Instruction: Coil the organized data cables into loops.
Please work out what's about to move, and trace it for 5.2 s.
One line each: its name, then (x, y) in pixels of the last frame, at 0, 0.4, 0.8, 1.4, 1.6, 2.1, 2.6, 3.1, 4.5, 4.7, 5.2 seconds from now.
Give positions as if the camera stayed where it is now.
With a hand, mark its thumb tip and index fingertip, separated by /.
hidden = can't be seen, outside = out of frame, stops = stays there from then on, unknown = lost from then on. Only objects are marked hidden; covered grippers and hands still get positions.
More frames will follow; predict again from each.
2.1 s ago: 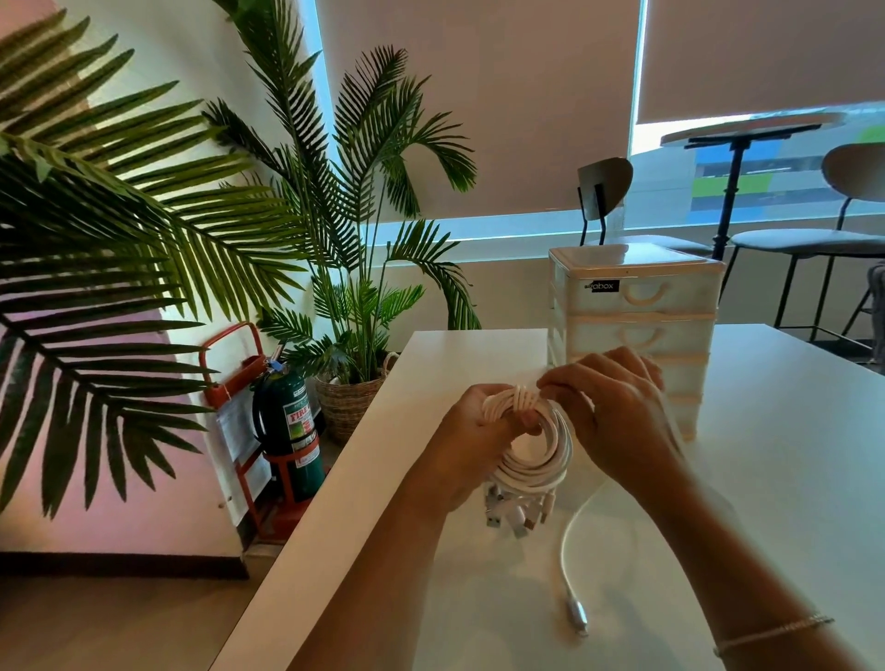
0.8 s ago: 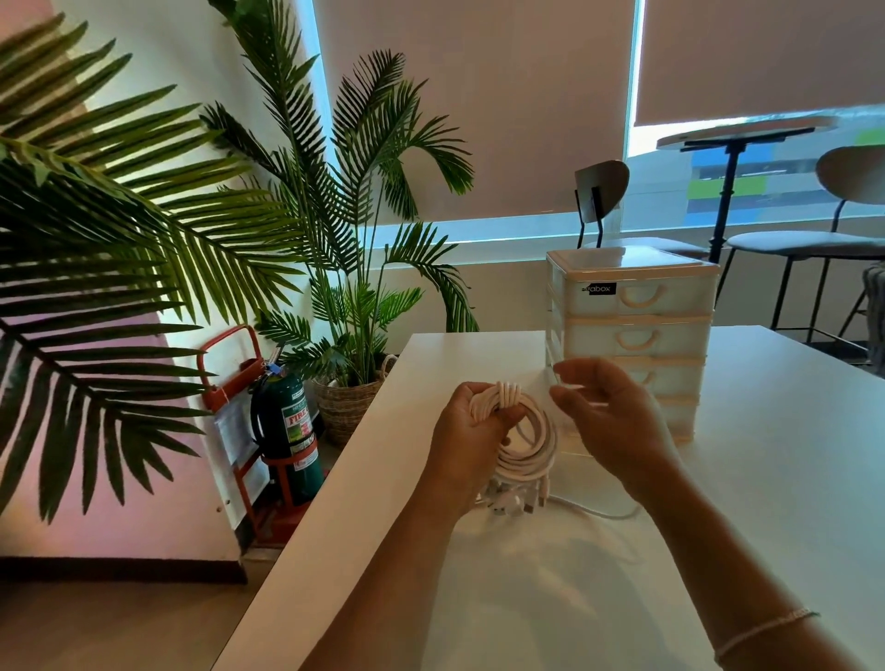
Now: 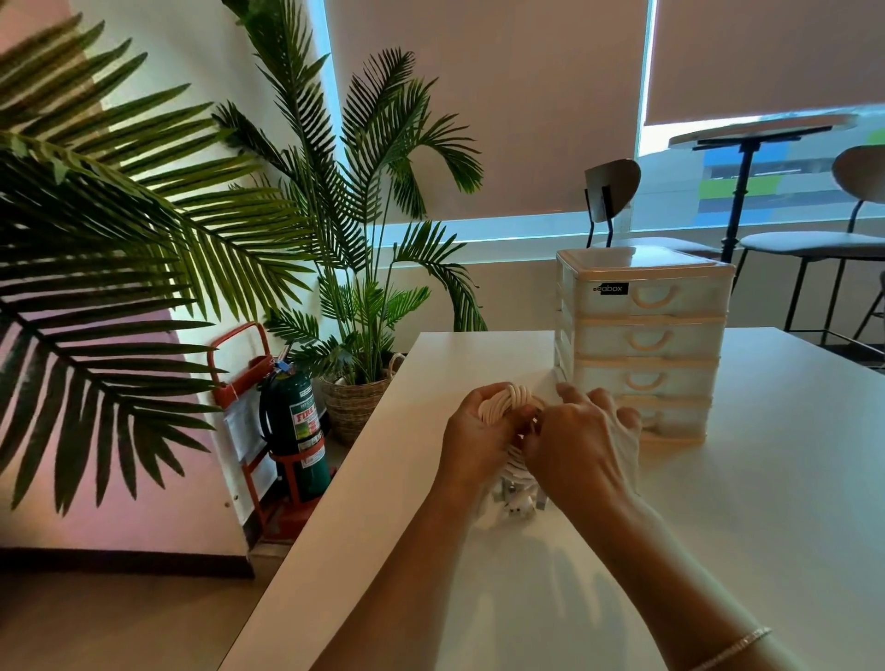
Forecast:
coiled white data cable bundle: (514, 445) (527, 446) (523, 449) (523, 448) (539, 457) (552, 457) (553, 459) (534, 444) (532, 433) (531, 438) (530, 441)
left hand: (533, 401)/(516, 383) (533, 406)/(533, 382) (539, 429)/(537, 389) (536, 428)/(536, 390) (558, 440)/(552, 403) (561, 425)/(561, 393) (556, 413)/(559, 404) (533, 398)/(527, 391) (536, 395)/(550, 400) (528, 378)/(528, 387) (527, 391)/(528, 382)
right hand: (530, 417)/(529, 421) (529, 414)/(536, 436) (582, 359)/(572, 385) (599, 362)/(604, 357) (604, 359)/(611, 356) (564, 401)/(566, 416) (577, 450)/(559, 454) (562, 384)/(571, 381) (538, 418)/(528, 415) (529, 423)/(524, 421) (514, 425)/(521, 435)

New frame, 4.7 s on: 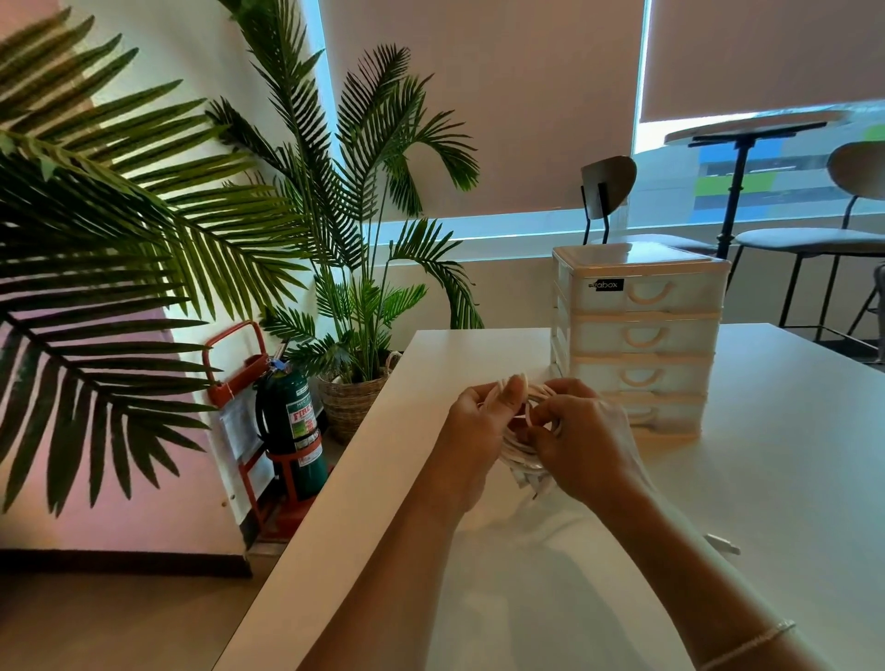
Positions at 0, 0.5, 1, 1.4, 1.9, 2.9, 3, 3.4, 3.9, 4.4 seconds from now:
coiled white data cable bundle: (527, 434) (526, 438) (523, 451) (538, 466) (576, 476) (509, 430) (507, 428) (506, 427) stops
left hand: (524, 375)/(524, 384) (523, 388)/(523, 378) (527, 400)/(526, 396) (546, 408)/(546, 412) (589, 448)/(588, 414) (504, 382)/(493, 377) (501, 380)/(488, 374) (502, 382)/(486, 373) (512, 383)/(490, 369) (505, 378)/(485, 364)
right hand: (525, 420)/(520, 418) (510, 421)/(517, 432) (591, 334)/(575, 357) (619, 326)/(600, 350) (616, 356)/(605, 376) (547, 416)/(546, 413) (543, 428)/(538, 429) (542, 452)/(534, 441) (537, 451)/(526, 440) (533, 443)/(526, 431)

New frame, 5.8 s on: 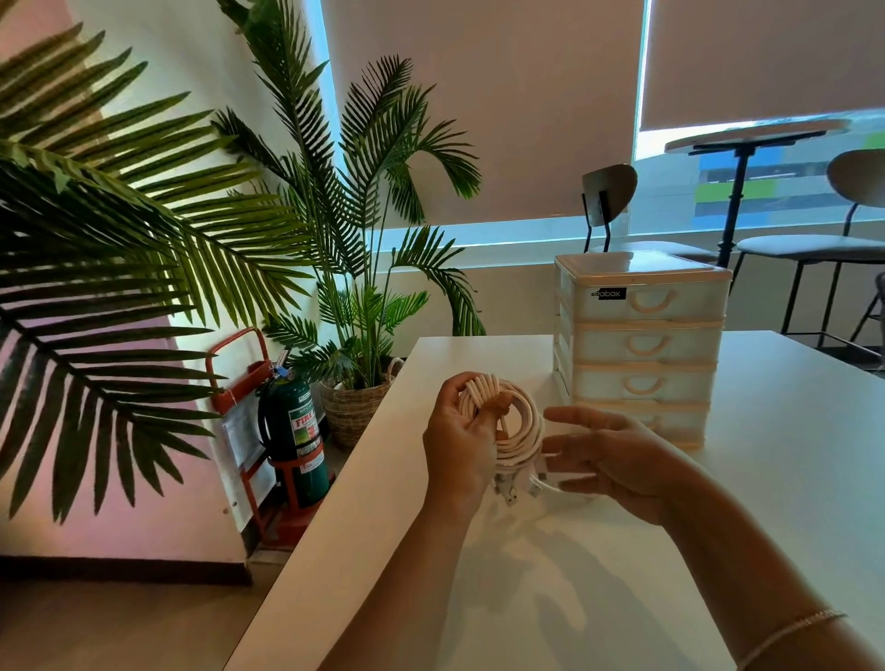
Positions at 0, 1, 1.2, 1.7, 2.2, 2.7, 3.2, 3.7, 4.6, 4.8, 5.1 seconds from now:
coiled white data cable bundle: (505, 429) (520, 438) (527, 440) (523, 447) (558, 460) (539, 446) (523, 444) (524, 447) (523, 454) stops
left hand: (508, 390)/(491, 377) (526, 387)/(526, 370) (529, 397)/(535, 367) (536, 429)/(534, 387) (568, 443)/(562, 411) (549, 415)/(535, 392) (537, 413)/(526, 391) (539, 397)/(532, 390) (536, 405)/(528, 400) stops
right hand: (546, 452)/(535, 419) (506, 430)/(511, 440) (528, 400)/(519, 414) (589, 361)/(574, 395) (562, 384)/(562, 418) (565, 391)/(571, 399) (531, 427)/(521, 446) (527, 419)/(524, 435) (545, 407)/(538, 410) (550, 422)/(547, 425) (552, 425)/(551, 424)

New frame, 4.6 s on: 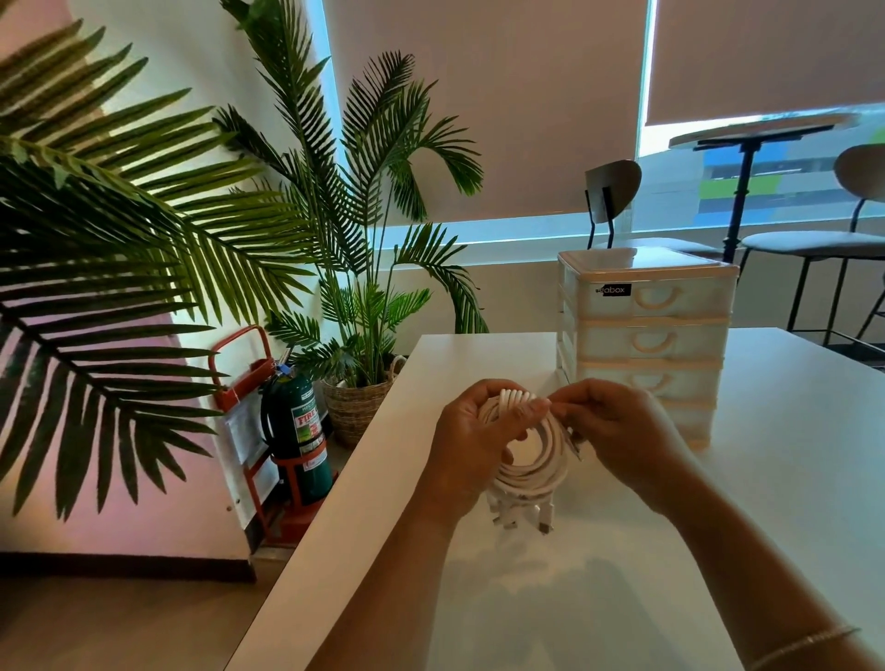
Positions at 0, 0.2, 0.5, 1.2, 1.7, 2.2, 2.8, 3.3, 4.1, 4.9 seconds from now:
coiled white data cable bundle: (527, 452) (530, 455) (525, 455) (510, 449) (514, 455) (509, 455) (513, 449) (518, 442) (597, 522) (637, 569)
left hand: (540, 402)/(531, 398) (547, 406)/(536, 401) (545, 407)/(534, 399) (525, 397)/(517, 393) (532, 409)/(528, 401) (535, 406)/(529, 400) (527, 397)/(520, 392) (503, 392)/(516, 392) (584, 521)/(588, 495) (623, 558)/(608, 523)
right hand: (548, 405)/(541, 408) (554, 420)/(551, 423) (556, 423)/(555, 422) (547, 458)/(539, 412) (545, 468)/(531, 431) (551, 470)/(522, 445) (532, 453)/(519, 438) (531, 439)/(513, 420) (593, 481)/(579, 503) (627, 526)/(657, 569)

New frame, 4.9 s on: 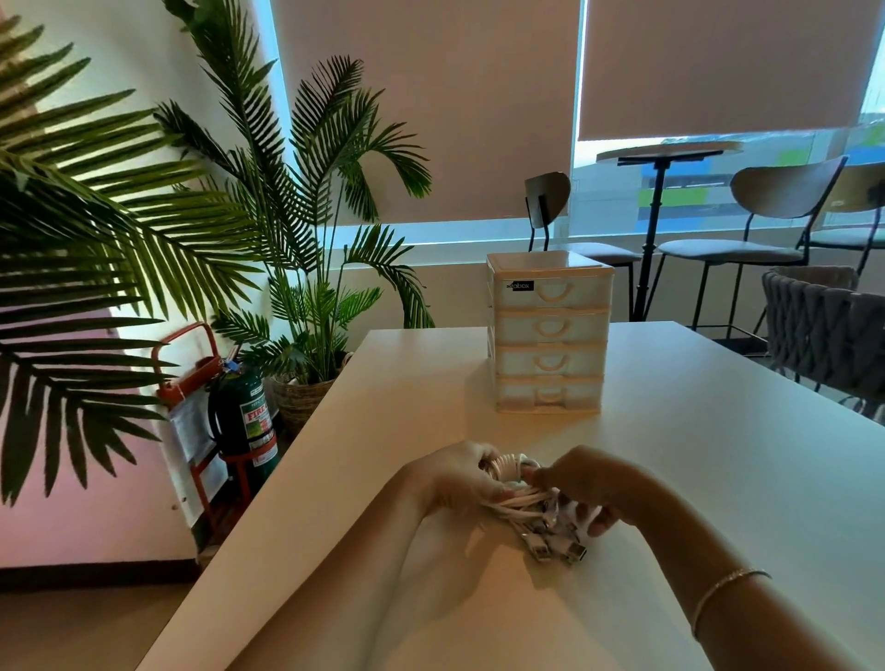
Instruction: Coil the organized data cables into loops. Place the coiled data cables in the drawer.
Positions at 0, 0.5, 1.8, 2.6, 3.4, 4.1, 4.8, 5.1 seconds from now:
coiled white data cable bundle: (530, 504) (524, 506) (524, 506) (524, 506) (522, 504) (512, 399) (567, 411) (567, 420)
translucent plastic drawer: (549, 396) (549, 396) (547, 402) (556, 420) (567, 426) stops
left hand: (515, 491)/(510, 471) (510, 383)/(491, 359) (519, 295)/(522, 258) (527, 313)/(524, 260) (489, 477)/(486, 497) (487, 382)/(493, 378) (552, 382)/(563, 391) (551, 391)/(563, 405)
right hand: (519, 468)/(543, 501) (553, 422)/(562, 425) (550, 413)/(551, 387) (552, 434)/(546, 404) (510, 473)/(532, 495) (511, 379)/(531, 381) (560, 378)/(573, 397) (551, 388)/(567, 410)

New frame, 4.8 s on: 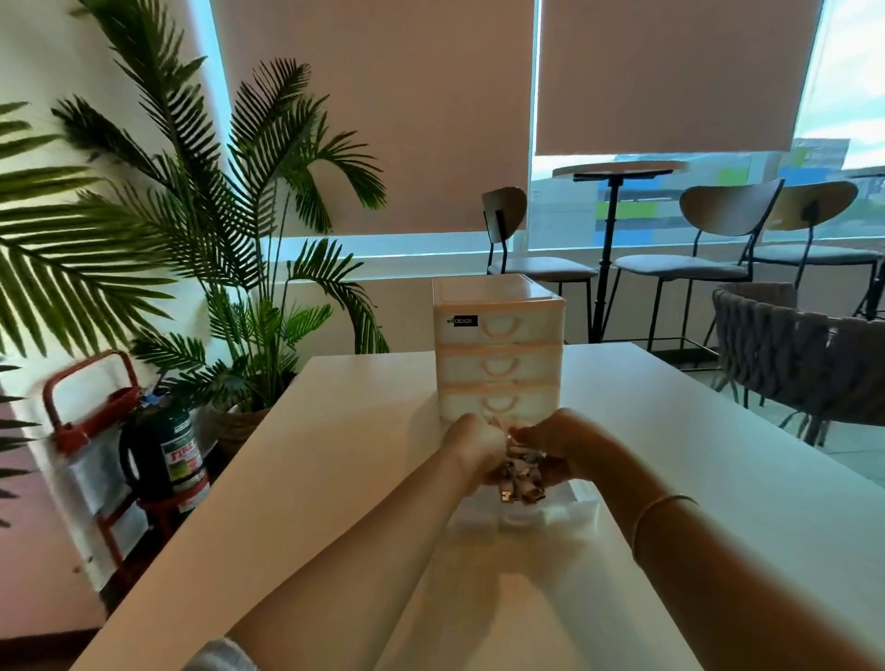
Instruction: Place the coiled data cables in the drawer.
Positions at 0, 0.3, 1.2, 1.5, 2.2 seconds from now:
translucent plastic drawer: (526, 495) (526, 495) (526, 495) (513, 486) (497, 443)
left hand: (502, 433)/(514, 445) (500, 443)/(514, 461) (494, 350)/(484, 298) (492, 328)/(486, 286) (484, 323)/(487, 288)
right hand: (511, 429)/(525, 452) (501, 439)/(519, 464) (516, 455)/(547, 402) (543, 533)/(576, 427) (513, 439)/(587, 391)

